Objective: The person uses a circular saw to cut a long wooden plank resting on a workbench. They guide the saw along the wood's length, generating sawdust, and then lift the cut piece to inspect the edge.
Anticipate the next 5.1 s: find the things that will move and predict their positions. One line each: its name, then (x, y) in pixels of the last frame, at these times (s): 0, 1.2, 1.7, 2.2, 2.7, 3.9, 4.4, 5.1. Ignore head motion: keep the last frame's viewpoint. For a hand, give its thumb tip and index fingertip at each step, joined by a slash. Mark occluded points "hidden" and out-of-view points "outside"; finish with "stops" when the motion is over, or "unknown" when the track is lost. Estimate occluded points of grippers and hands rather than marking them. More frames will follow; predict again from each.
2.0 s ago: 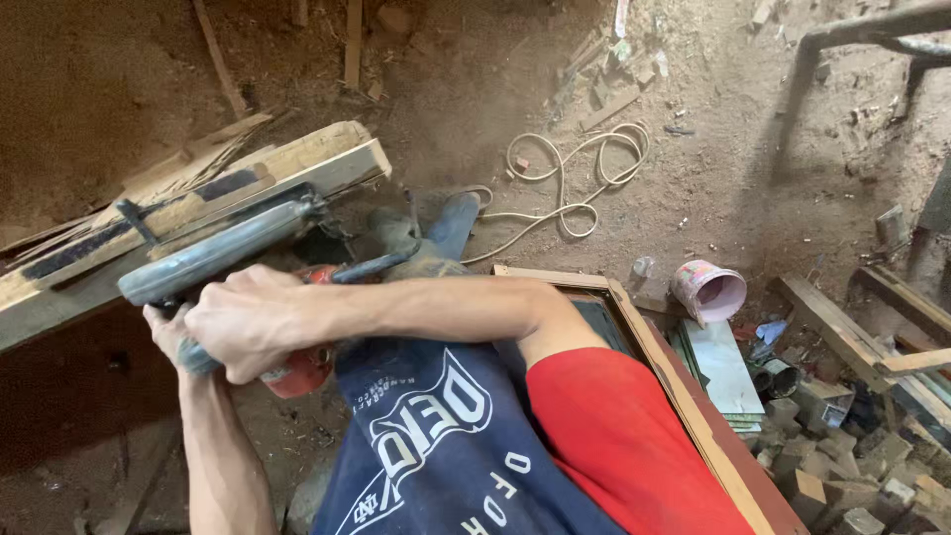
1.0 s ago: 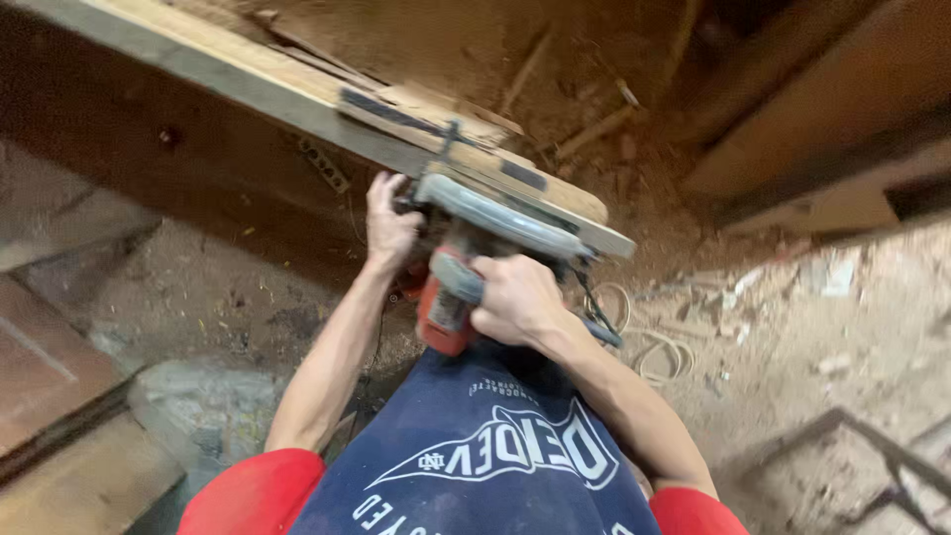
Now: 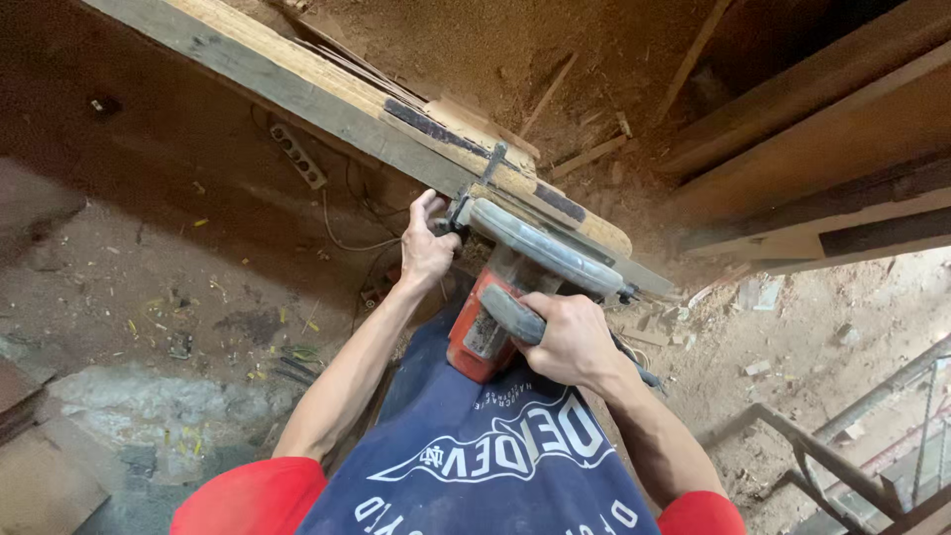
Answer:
red and grey circular saw: (517, 272) (600, 270) (599, 270) (606, 268) (601, 268) (602, 260) (596, 256) (606, 269)
left hand: (453, 238)/(429, 191) (652, 305)/(615, 295) (646, 284)/(636, 271) (653, 284)/(645, 281) (648, 276)/(644, 276) (642, 269)/(639, 280) (637, 269)/(639, 282) (649, 266)/(649, 276)
right hand: (522, 338)/(514, 307) (622, 311)/(615, 284) (697, 254)/(677, 279) (684, 270)/(680, 277) (691, 262)/(687, 275) (649, 287)/(657, 273) (643, 284)/(656, 262) (698, 277)/(713, 253)

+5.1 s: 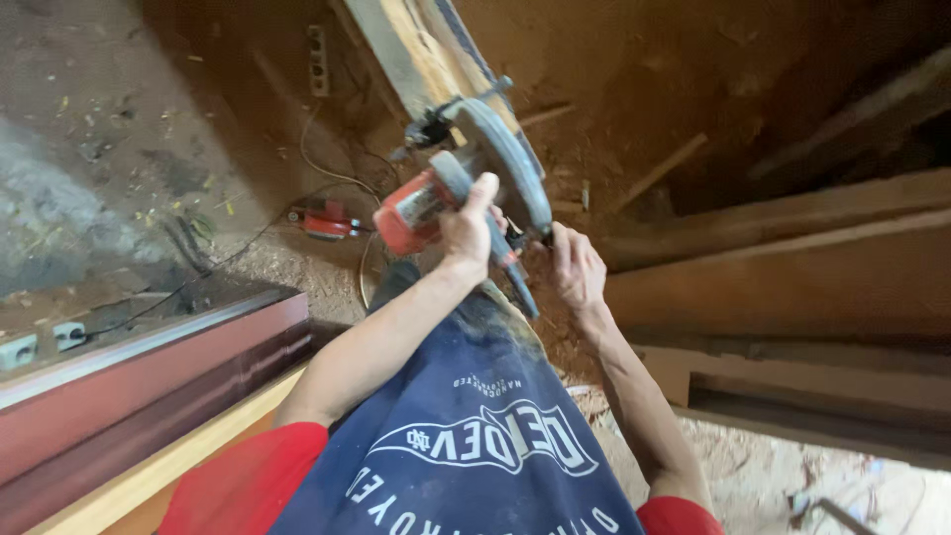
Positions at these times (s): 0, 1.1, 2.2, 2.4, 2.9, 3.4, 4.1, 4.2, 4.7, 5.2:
red and grey circular saw: (461, 175) (474, 183) (497, 344) (497, 339) (481, 301) (444, 231) (404, 163) (402, 158) (398, 154) (391, 135)
left hand: (488, 176)/(489, 196) (331, 159)/(345, 166) (475, 288)/(466, 226) (469, 283)/(463, 219) (450, 248)/(446, 186) (409, 184)/(403, 115) (380, 121)/(376, 66) (380, 118)/(372, 59) (378, 116)/(375, 65) (365, 96)/(365, 40)
right hand: (536, 245)/(554, 225) (452, 231)/(469, 206) (491, 419)/(494, 373) (490, 411)/(493, 366) (473, 367)/(475, 327) (427, 286)/(431, 247) (366, 185)/(376, 167) (363, 178)/(376, 166) (357, 172)/(369, 158) (349, 151)/(363, 139)

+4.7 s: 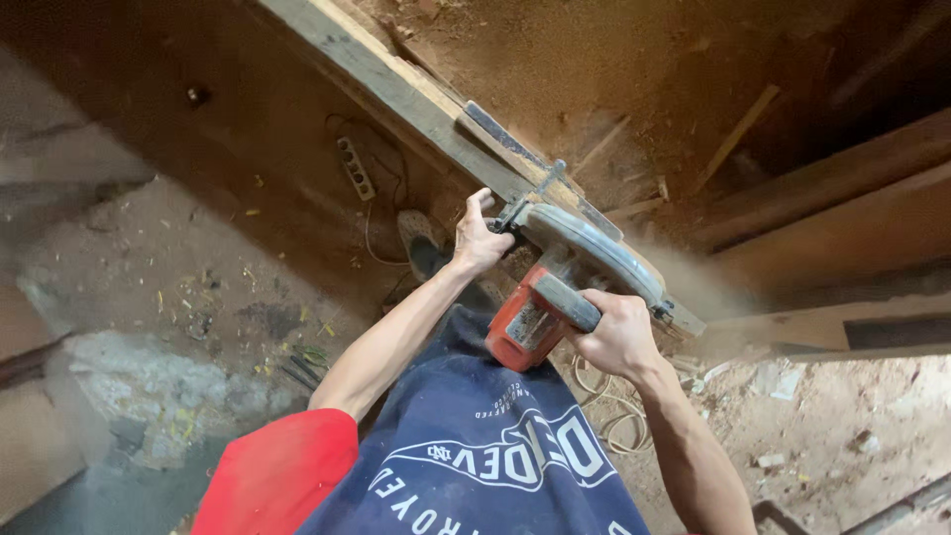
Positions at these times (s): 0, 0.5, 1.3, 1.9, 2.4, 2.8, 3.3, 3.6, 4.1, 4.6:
red and grey circular saw: (565, 275) (553, 262) (516, 247) (498, 225) (481, 214) (467, 202) (452, 186) (440, 175) (423, 164) (405, 150)
left hand: (509, 236)/(484, 190) (494, 225)/(469, 173) (462, 209)/(441, 155) (446, 189)/(424, 137) (433, 184)/(415, 136) (422, 171)/(394, 123) (410, 161)/(387, 114) (401, 153)/(384, 112) (385, 140)/(356, 89) (368, 129)/(350, 86)
right hand: (564, 323)/(567, 305) (547, 307)/(553, 289) (531, 308)/(522, 273) (504, 276)/(498, 249) (476, 263)/(475, 240) (459, 245)/(458, 221) (438, 229)/(439, 207) (424, 218)/(425, 196) (404, 204)/(406, 181) (384, 185)/(386, 164)

